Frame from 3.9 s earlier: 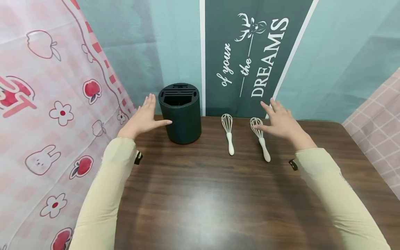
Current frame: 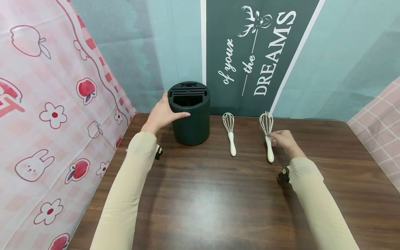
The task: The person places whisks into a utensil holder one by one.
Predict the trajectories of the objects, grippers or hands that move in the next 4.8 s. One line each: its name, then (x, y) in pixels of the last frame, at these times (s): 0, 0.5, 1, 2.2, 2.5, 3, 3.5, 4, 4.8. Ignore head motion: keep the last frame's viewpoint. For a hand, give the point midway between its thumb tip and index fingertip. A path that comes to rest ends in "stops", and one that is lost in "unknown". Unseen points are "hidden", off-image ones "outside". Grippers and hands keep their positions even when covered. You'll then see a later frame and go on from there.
dark green utensil holder: (190, 113) (191, 114) (196, 109) hidden hidden hidden (199, 111) (199, 106) (200, 106)
white whisk: (268, 137) (266, 137) (268, 131) (266, 131) (265, 134) (265, 133) (265, 129) (262, 125) (259, 121)
left hand: (180, 99) (182, 100) (187, 94) unknown
right hand: (274, 136) (273, 135) (274, 129) (273, 130) (271, 133) (269, 133) (269, 127) (265, 124) (262, 118)

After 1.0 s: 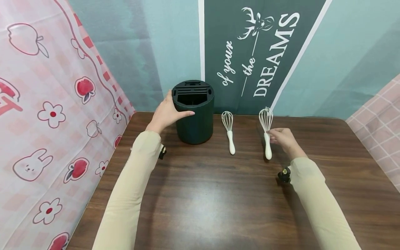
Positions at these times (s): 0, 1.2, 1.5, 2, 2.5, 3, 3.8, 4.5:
white whisk: (267, 134) (265, 136) (264, 139) (263, 139) (264, 134) (260, 129) (257, 125) (251, 119)
right hand: (274, 132) (271, 135) (270, 138) (268, 138) (268, 132) (264, 129) (261, 123) (255, 117)

